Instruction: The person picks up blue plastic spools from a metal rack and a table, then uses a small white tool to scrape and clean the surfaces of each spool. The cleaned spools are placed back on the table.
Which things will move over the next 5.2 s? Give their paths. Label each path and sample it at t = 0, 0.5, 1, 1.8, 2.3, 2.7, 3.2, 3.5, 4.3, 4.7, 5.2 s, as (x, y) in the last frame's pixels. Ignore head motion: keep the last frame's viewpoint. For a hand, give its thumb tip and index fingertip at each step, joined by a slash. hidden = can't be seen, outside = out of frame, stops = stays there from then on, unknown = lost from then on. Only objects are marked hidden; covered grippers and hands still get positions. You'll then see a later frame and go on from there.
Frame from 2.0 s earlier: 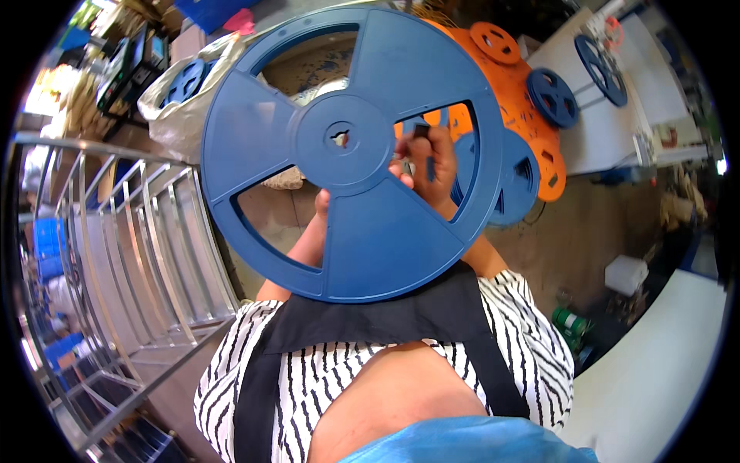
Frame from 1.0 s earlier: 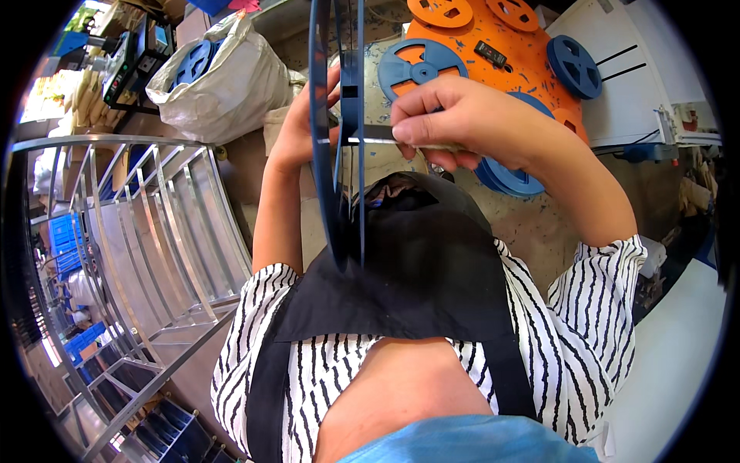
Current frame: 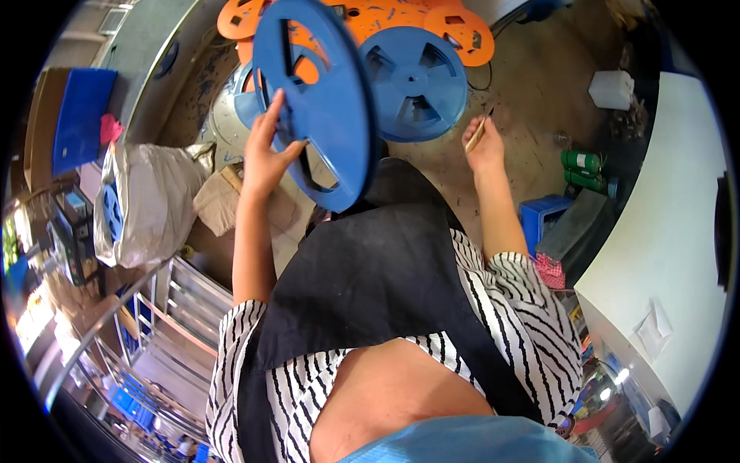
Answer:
blue plastic spool: (312, 104) (412, 78) (423, 101) (430, 88) (339, 56) (250, 61) (255, 62) (262, 70) (248, 64) (245, 64) (256, 63)
small white-handled scraper knife: (478, 131) (479, 124) hidden hidden hidden hidden (332, 33) (372, 58) (353, 47) stops
stack of blue spools: (413, 84) (413, 84) (419, 94) (421, 80) (327, 51) (241, 58) (241, 60) (254, 68) (238, 58) stops
left hand: (303, 148)/(282, 96) (409, 98)/(414, 66) (347, 69)/(361, 77) (362, 80)/(365, 81) (267, 80)/(279, 72) (198, 84)/(209, 77) (207, 88)/(219, 83) (207, 95)/(220, 90) (267, 72)/(229, 55) (263, 72)/(221, 64) (270, 69)/(229, 64)
right hand: (484, 117)/(477, 118) (486, 114)/(478, 113) (481, 102)/(469, 105) (471, 76)/(468, 78) (392, 16)/(382, 23) (303, 13)/(296, 22) (330, 15)/(325, 20) (373, 44)/(379, 48) (287, 64)/(306, 55) (280, 62)/(287, 55) (295, 57)/(302, 47)

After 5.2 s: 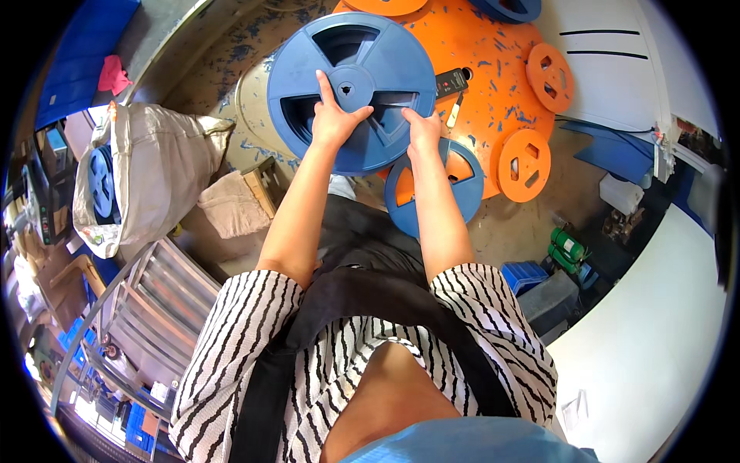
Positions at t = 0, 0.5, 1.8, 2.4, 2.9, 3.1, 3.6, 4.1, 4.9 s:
blue plastic spool: (350, 90) (356, 84) (276, 340) (247, 313) (233, 339) (232, 331) (244, 386) (242, 404) (231, 362)
stack of blue spools: (351, 96) (355, 92) (269, 343) (261, 318) (237, 334) (228, 355) (226, 319) (209, 329) (211, 356)
left hand: (369, 112)/(313, 73) (300, 132)/(248, 88) (176, 354)/(173, 338) (216, 334)/(214, 322) (247, 337)/(238, 312) (240, 340)/(235, 320) (256, 398)/(241, 376) (257, 414)/(239, 393) (238, 368)/(225, 360)
right hand: (403, 109)/(411, 95) (413, 122)/(425, 99) (335, 314)/(334, 293) (270, 307)/(272, 304) (239, 367)/(231, 337) (232, 362)/(225, 343) (201, 310)/(208, 311) (208, 316)/(220, 329) (209, 355)/(219, 362)

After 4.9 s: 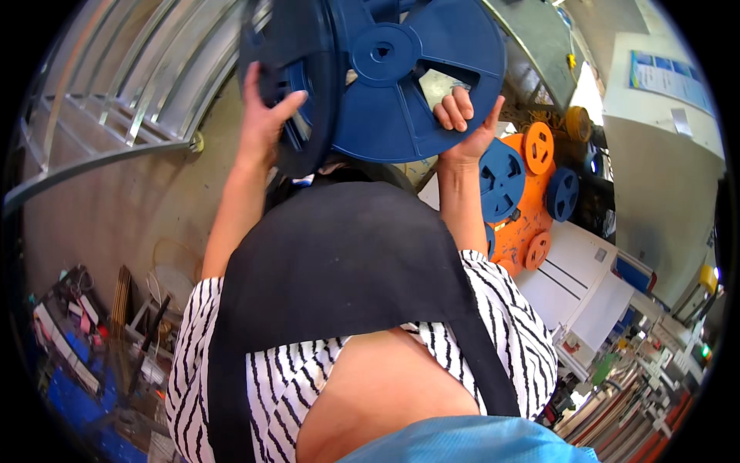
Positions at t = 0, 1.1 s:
blue plastic spool: (289, 81) (338, 98)
stack of blue spools: (391, 58) (407, 95)
left hand: (301, 96)/(262, 69) (332, 133)/(314, 85)
right hand: (505, 99)/(475, 101) (491, 114)/(457, 110)

